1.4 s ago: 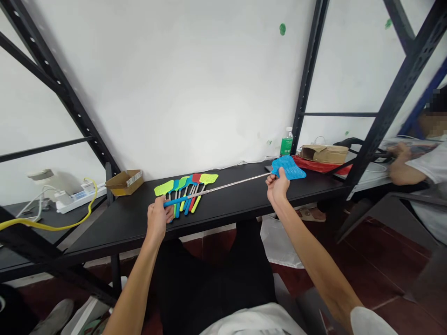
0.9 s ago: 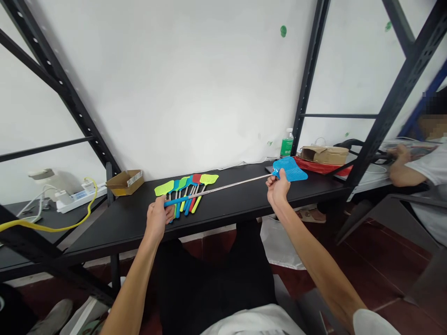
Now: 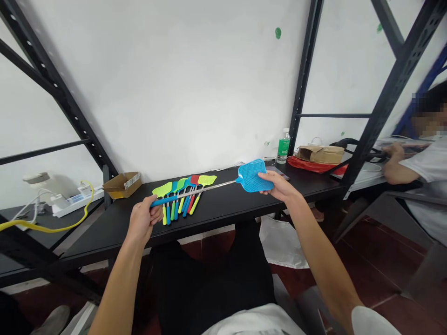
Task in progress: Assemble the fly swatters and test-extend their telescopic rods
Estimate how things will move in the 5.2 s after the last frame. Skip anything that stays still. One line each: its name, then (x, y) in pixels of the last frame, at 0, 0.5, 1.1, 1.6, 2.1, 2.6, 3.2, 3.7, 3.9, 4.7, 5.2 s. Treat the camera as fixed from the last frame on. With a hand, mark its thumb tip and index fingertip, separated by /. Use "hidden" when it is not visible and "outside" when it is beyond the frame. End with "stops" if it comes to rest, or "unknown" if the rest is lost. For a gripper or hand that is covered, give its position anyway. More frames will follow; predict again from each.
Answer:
blue telescopic fly swatter: (217, 186) (215, 192) (213, 196) (228, 183) (244, 170) (249, 182) (246, 181) (252, 188) stops
yellow-green telescopic fly swatter: (201, 190) (201, 190) (201, 190) (201, 190) (201, 190) (204, 192) (208, 191) (230, 190) stops
left hand: (159, 196)/(151, 215) (155, 195)/(147, 215) (178, 201)/(172, 216) (213, 208)/(211, 218) (208, 212)/(208, 204) (199, 213)/(200, 210) (196, 210)/(195, 208) (212, 211)/(215, 203) (213, 212)/(216, 204) (218, 214)/(211, 226) (215, 212)/(209, 224)
right hand: (258, 175)/(258, 178) (248, 182)/(248, 186) (238, 187)/(236, 189) (230, 189)/(226, 191) (244, 186)/(241, 185) (255, 189)/(256, 189) (249, 186)/(250, 182) (235, 182)/(229, 186) (234, 182)/(230, 187) (230, 186)/(222, 191) (233, 184)/(222, 190)

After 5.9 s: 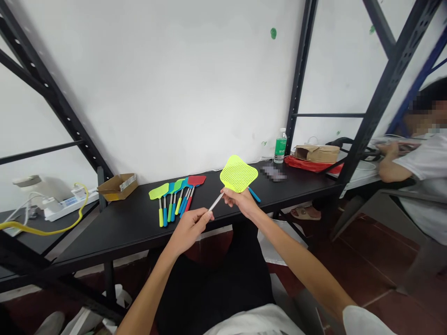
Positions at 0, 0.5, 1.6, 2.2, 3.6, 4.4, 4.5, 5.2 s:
yellow-green telescopic fly swatter: (223, 193) (225, 193) (230, 185) (229, 188) (214, 190) (184, 182) (184, 185) (188, 191)
left hand: (212, 213)/(214, 223) (211, 214)/(207, 218) (193, 212)/(192, 209) (183, 216)/(180, 225) (147, 216)/(144, 214) (138, 194)/(149, 202) (126, 194)/(138, 201) (115, 204)/(113, 205)
right hand: (225, 191)/(223, 193) (225, 189)/(225, 195) (242, 172)/(233, 179) (263, 162)/(259, 171) (283, 159)/(276, 169) (270, 161)/(265, 168) (270, 161)/(264, 168) (283, 161)/(269, 165)

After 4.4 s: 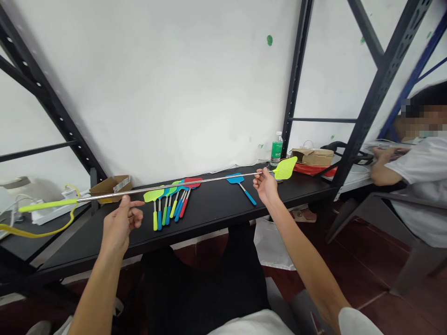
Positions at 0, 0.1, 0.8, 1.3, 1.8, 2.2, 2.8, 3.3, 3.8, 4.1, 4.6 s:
yellow-green telescopic fly swatter: (178, 185) (178, 188) (181, 194) (178, 200) (178, 201) (185, 196) (204, 193) (217, 188) (226, 187) (233, 188) (236, 189)
left hand: (129, 197)/(141, 205) (116, 197)/(129, 204) (104, 208)/(102, 209) (72, 217)/(79, 222) (82, 216)/(92, 224) (117, 206)/(127, 219) (154, 201)/(163, 219) (132, 201)/(135, 218) (153, 202)/(152, 225) (178, 205)/(172, 228) (194, 210)/(187, 235)
right hand: (264, 165)/(259, 172) (264, 165)/(259, 172) (277, 164)/(263, 168) (281, 166)/(266, 171) (283, 166)/(270, 171) (270, 169)/(257, 173) (268, 167)/(255, 171) (283, 164)/(268, 168) (282, 165)/(267, 170) (269, 168)/(255, 174) (258, 171)/(244, 179)

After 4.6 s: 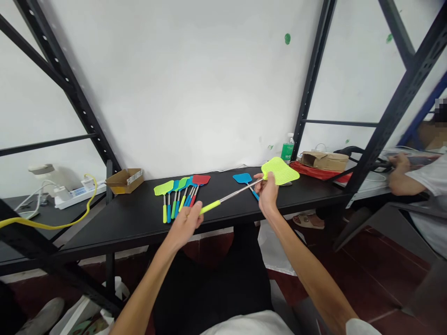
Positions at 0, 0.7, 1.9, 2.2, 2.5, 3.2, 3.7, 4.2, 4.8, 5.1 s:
yellow-green telescopic fly swatter: (247, 187) (231, 190) (235, 184) (234, 186) (235, 183) (239, 185) stops
red telescopic fly swatter: (198, 189) (198, 189) (198, 189) (201, 193) (203, 196) (206, 192) (236, 190) (231, 195) (234, 191) (238, 188)
left hand: (204, 205)/(197, 229) (211, 206)/(206, 220) (203, 215)/(199, 208) (202, 215)/(200, 212) (202, 214)/(200, 218) (199, 211)/(203, 204) (213, 214)/(218, 205) (217, 214)/(217, 220) (219, 212)/(218, 226) (214, 212)/(210, 223)
right hand: (270, 171)/(255, 178) (231, 185)/(223, 195) (243, 192)/(242, 187) (239, 196)/(235, 197) (245, 188)/(238, 189) (239, 195)/(240, 193) (242, 179)/(235, 185) (230, 189)/(232, 196) (237, 182)/(237, 189) (244, 177)/(245, 183)

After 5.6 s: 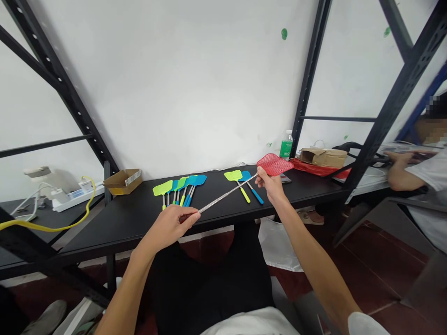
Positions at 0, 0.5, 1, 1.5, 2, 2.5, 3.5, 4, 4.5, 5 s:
red telescopic fly swatter: (236, 188) (232, 187) (232, 189) (232, 188) (230, 189) (218, 190) (187, 185) (185, 187) (187, 193) (186, 195)
left hand: (199, 215)/(193, 228) (192, 212)/(194, 209) (202, 212)/(202, 214) (200, 213)/(196, 224) (180, 214)/(178, 223) (152, 214)/(151, 215) (143, 190)/(145, 203) (128, 196)/(128, 199) (100, 202)/(110, 202) (79, 208)/(96, 207)
right hand: (259, 168)/(258, 173) (244, 175)/(236, 180) (234, 181)/(226, 190) (242, 175)/(236, 184) (269, 163)/(265, 172) (286, 160)/(281, 169) (279, 161)/(270, 169) (277, 163)/(267, 167) (288, 164)/(276, 167) (289, 166)/(282, 170)

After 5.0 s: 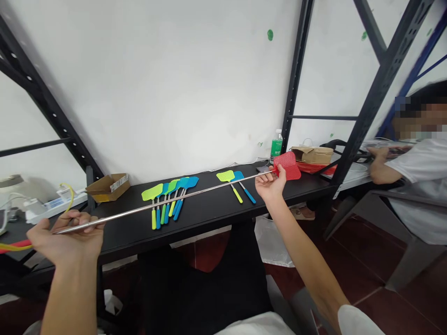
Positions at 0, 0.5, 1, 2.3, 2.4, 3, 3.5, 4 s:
red telescopic fly swatter: (175, 199) (183, 198) (191, 198) (196, 192) (197, 191) (219, 188) (218, 191) (181, 191)
left hand: (51, 220)/(72, 217) (47, 221)/(68, 220) (66, 220)/(74, 224) (106, 205)/(114, 214) (111, 204)/(118, 213) (161, 198)/(166, 217) (178, 199)/(178, 220) (138, 198)/(134, 220)
right hand: (278, 165)/(272, 169) (293, 163)/(284, 169) (299, 163)/(291, 170) (286, 160)/(272, 168) (285, 159)/(271, 169) (277, 161)/(263, 171) (256, 170)/(242, 181) (261, 167)/(252, 164)

